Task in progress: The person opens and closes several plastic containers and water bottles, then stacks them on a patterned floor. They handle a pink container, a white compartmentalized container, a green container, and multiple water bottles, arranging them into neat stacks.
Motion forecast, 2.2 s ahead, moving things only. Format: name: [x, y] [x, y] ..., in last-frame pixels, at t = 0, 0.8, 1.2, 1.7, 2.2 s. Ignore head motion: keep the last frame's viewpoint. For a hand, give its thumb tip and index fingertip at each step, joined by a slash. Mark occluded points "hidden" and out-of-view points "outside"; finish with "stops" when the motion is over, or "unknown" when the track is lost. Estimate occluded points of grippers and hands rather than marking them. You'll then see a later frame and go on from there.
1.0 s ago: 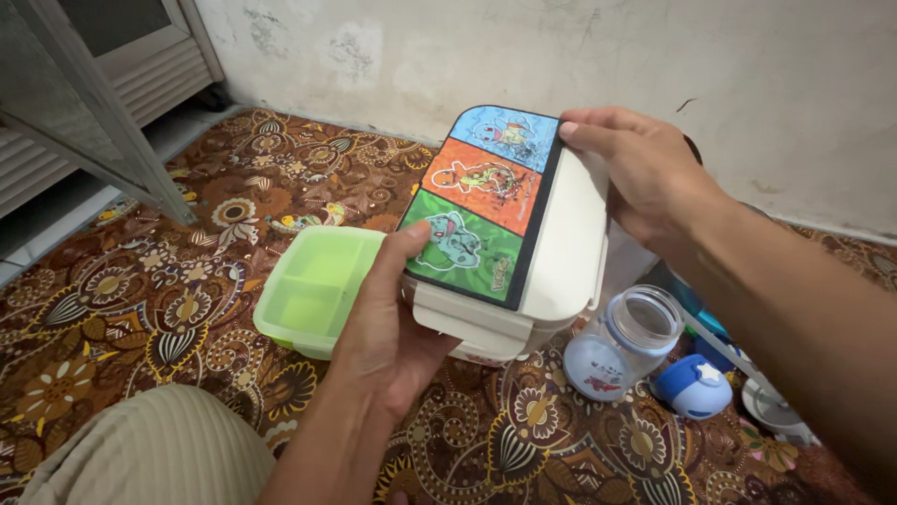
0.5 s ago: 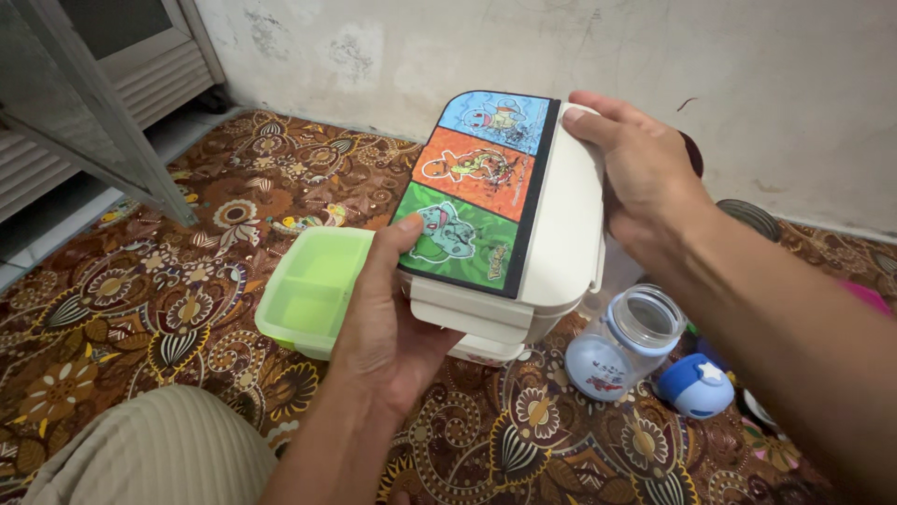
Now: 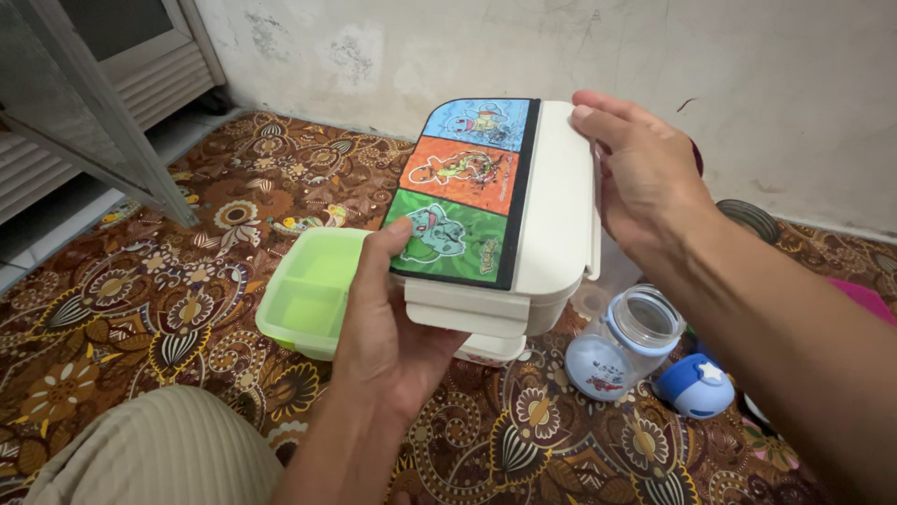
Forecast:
white Pokémon lunch box: [493, 210] [496, 234] [514, 237] [519, 235] [515, 188]
left hand: [399, 224]/[439, 222] [397, 183]/[470, 201] [416, 182]/[488, 206] [434, 182]/[501, 202] [363, 156]/[434, 175]
right hand: [578, 112]/[573, 96] [574, 129]/[514, 156] [591, 149]/[531, 165] [610, 135]/[533, 154] [619, 136]/[563, 148]

